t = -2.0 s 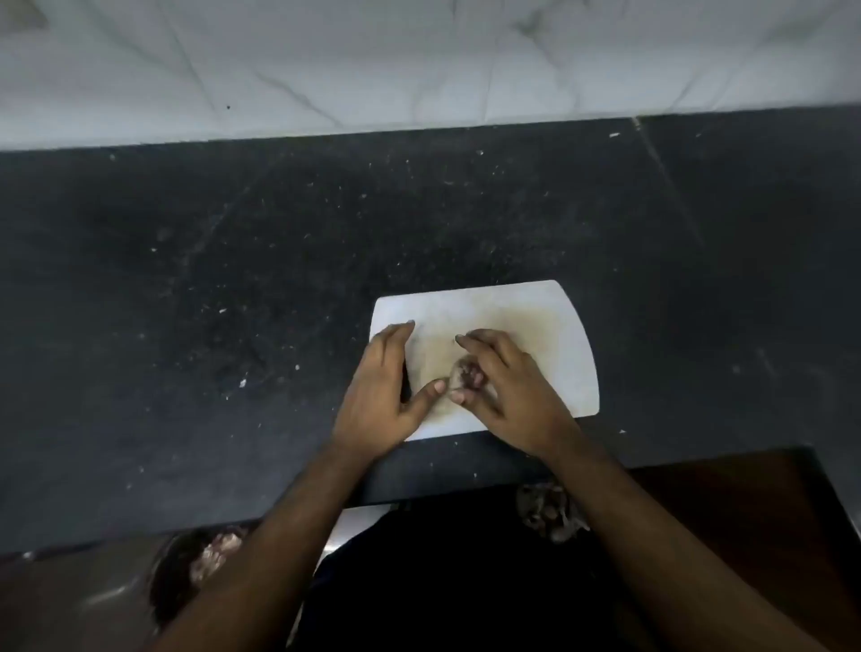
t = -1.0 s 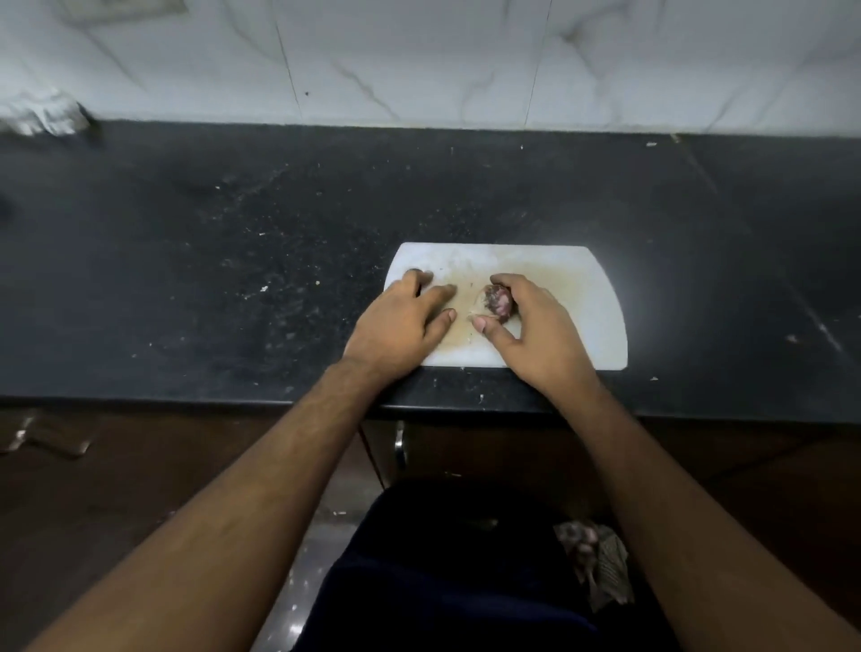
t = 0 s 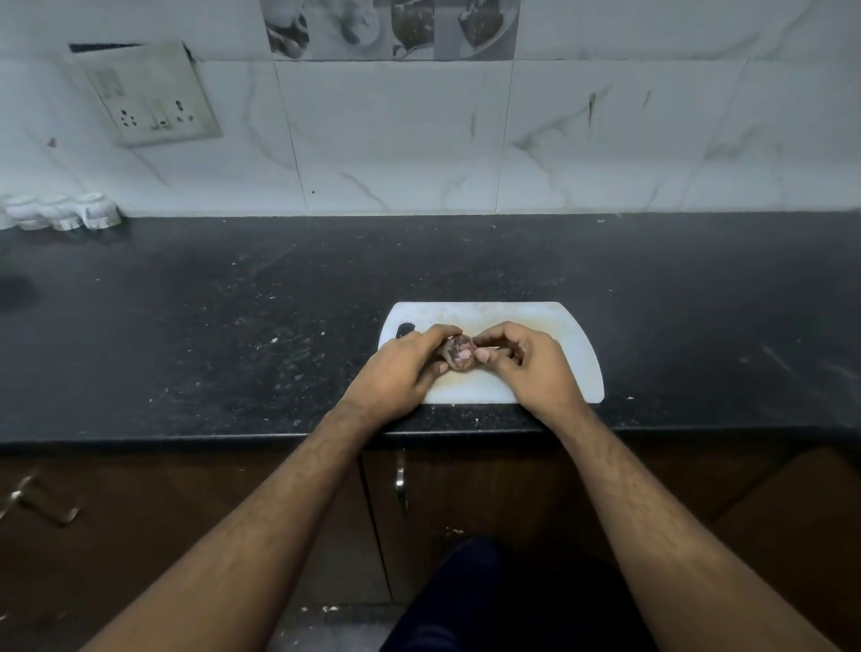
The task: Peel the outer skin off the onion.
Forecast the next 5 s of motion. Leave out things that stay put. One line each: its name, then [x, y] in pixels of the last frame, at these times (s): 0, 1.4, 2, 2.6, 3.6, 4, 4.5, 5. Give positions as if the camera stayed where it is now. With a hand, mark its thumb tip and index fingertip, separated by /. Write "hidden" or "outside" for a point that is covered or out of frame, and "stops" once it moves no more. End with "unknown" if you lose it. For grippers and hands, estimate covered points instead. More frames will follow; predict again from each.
left hand: [443, 363]/[455, 329] [462, 363]/[455, 329] [464, 362]/[458, 342] [462, 353]/[467, 330] [451, 355]/[452, 318] stops
right hand: [479, 351]/[475, 343] [472, 352]/[467, 329] [464, 339]/[466, 332] [470, 337]/[465, 341] [466, 338]/[461, 327] [464, 350]/[463, 339] [463, 350]/[471, 341] [499, 333]/[499, 331]

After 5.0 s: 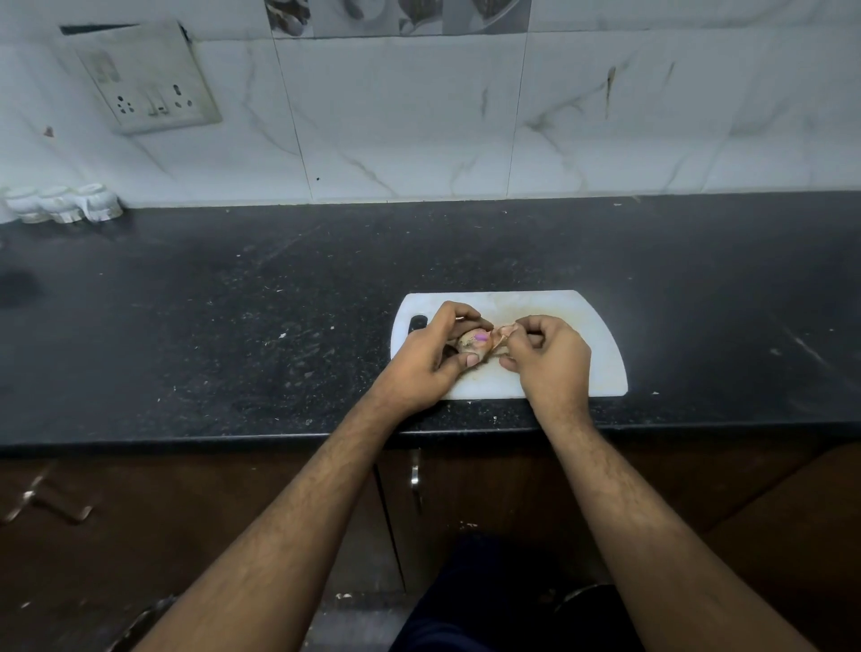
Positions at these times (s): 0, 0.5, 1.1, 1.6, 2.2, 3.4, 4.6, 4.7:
small red onion: [475, 344] [451, 319] [473, 334] stops
left hand: [468, 351]/[472, 317] [450, 328]/[447, 301] [470, 345]/[467, 309] [472, 347]/[476, 316] [471, 351]/[480, 318] [469, 347]/[475, 318] [468, 351]/[470, 304] [469, 350]/[471, 307]
right hand: [517, 326]/[516, 324] [533, 321]/[529, 322] [484, 331]/[484, 308] [482, 337]/[481, 324] [485, 336]/[484, 327] [492, 333]/[489, 321] [482, 342]/[484, 332] [484, 338]/[486, 328]

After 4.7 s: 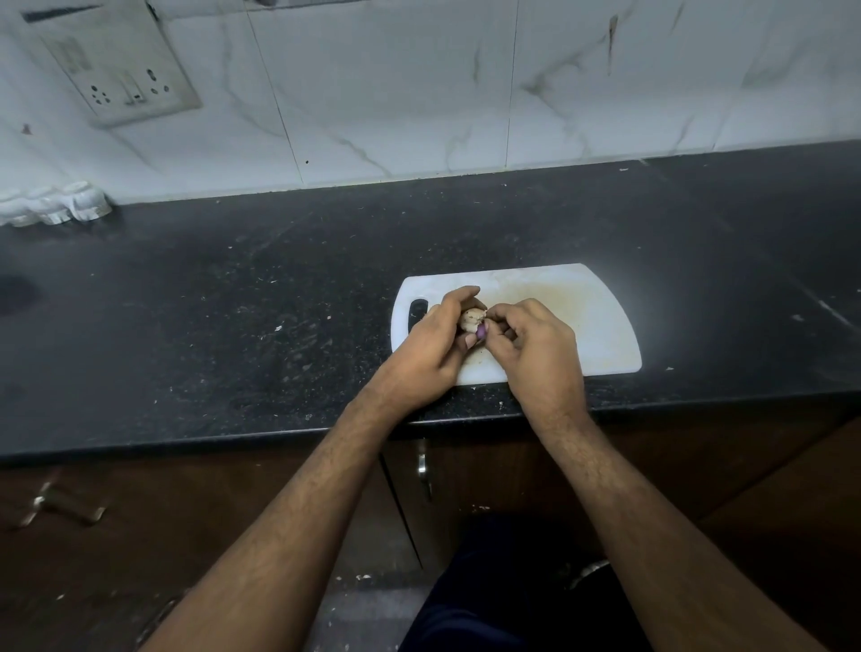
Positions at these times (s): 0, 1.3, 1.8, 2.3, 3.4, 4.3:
left hand: [471, 334]/[471, 289] [469, 327]/[463, 300] [470, 330]/[465, 300] [484, 340]/[475, 311] [471, 337]/[472, 310] [466, 326]/[461, 295]
right hand: [486, 321]/[488, 310] [518, 306]/[508, 313] [488, 306]/[487, 286] [491, 317]/[485, 318] [514, 301]/[507, 310] [464, 318]/[474, 285]

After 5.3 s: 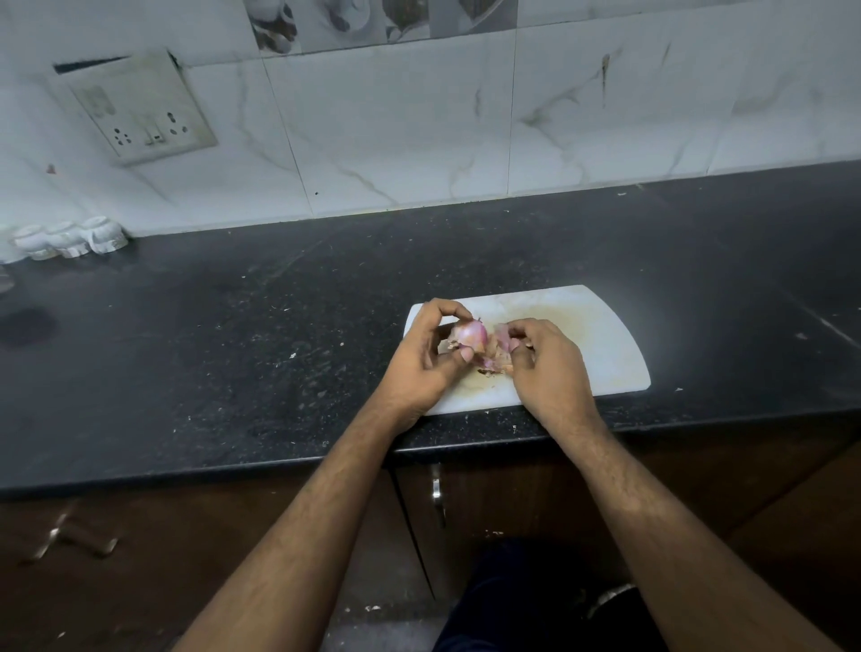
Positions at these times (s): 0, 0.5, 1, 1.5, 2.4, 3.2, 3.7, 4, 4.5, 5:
small red onion: [470, 336] [479, 345] [474, 348] [479, 347] [474, 348] [476, 353] [468, 337] [461, 332] [469, 338] [461, 336]
left hand: [472, 352]/[469, 321] [482, 361]/[487, 321] [486, 359]/[487, 328] [479, 358]/[481, 329] [485, 366]/[475, 335] [485, 377]/[473, 345] [468, 334]/[467, 317] [450, 321]/[467, 312] [460, 327]/[475, 323] [446, 320]/[473, 327]
right hand: [519, 341]/[508, 326] [481, 344]/[488, 329] [487, 346]/[479, 329] [498, 340]/[490, 336] [481, 344]/[482, 332] [484, 356]/[493, 343] [503, 343]/[498, 338] [513, 344]/[502, 334] [488, 342]/[491, 348] [506, 349]/[492, 346]

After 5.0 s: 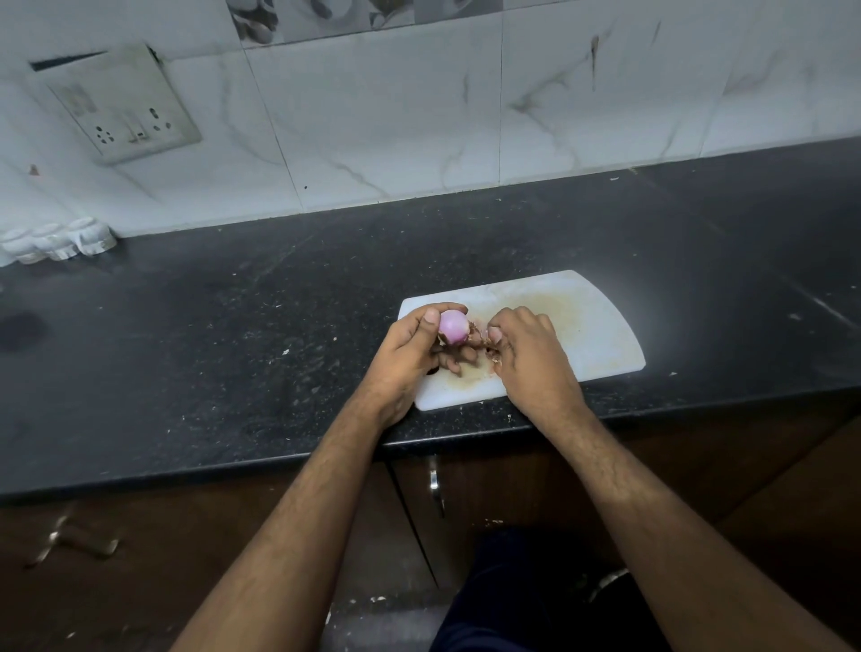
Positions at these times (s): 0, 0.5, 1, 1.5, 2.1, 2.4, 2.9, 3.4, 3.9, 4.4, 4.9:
small red onion: [453, 327] [462, 327] [457, 323] [464, 329] [464, 334] [465, 333] [466, 326] [465, 325] [465, 337] stops
left hand: [438, 312]/[466, 318] [451, 313]/[463, 313] [458, 326]/[454, 305] [470, 341]/[459, 322] [471, 359]/[461, 323] [472, 358]/[462, 323] [469, 335]/[466, 313] [469, 333]/[468, 315] [456, 328]/[478, 323] stops
right hand: [499, 339]/[485, 336] [501, 332]/[496, 327] [472, 336]/[471, 333] [489, 331]/[480, 329] [486, 329]/[476, 319] [488, 327]/[479, 321] [515, 322]/[504, 313] [489, 328]/[488, 322] [477, 342]/[478, 323] [479, 344]/[481, 330] [485, 338]/[484, 326]

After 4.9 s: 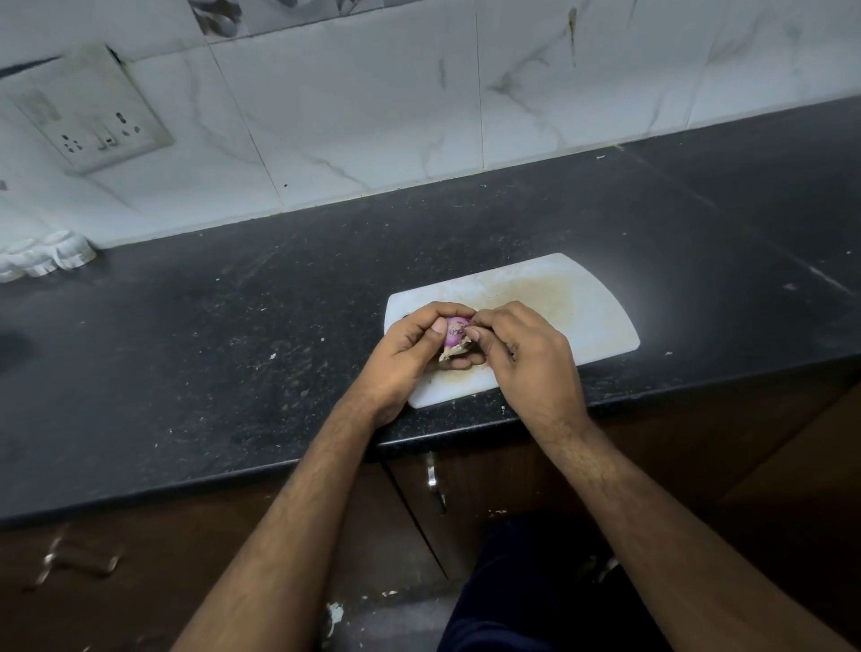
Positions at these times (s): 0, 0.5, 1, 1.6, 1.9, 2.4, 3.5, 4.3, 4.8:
small red onion: [456, 335] [448, 327] [446, 319] [448, 324] [453, 324] [455, 326] [439, 328] [454, 327] [460, 332]
papery onion skin: [480, 331] [480, 331] hidden hidden hidden [482, 318] [489, 314] hidden hidden
left hand: [446, 321]/[470, 318] [433, 313]/[457, 313] [443, 315]/[441, 311] [450, 326]/[442, 314] [444, 324]/[442, 301] [441, 318]/[454, 305] [422, 310]/[450, 307] [437, 316]/[457, 317] [463, 336]/[466, 303]
right hand: [474, 330]/[472, 317] [499, 321]/[483, 309] [488, 317]/[479, 325] [472, 328]/[476, 340] [476, 325]/[477, 336] [497, 311]/[495, 324] [522, 303]/[517, 312] [465, 335]/[459, 312] [473, 329]/[468, 311]

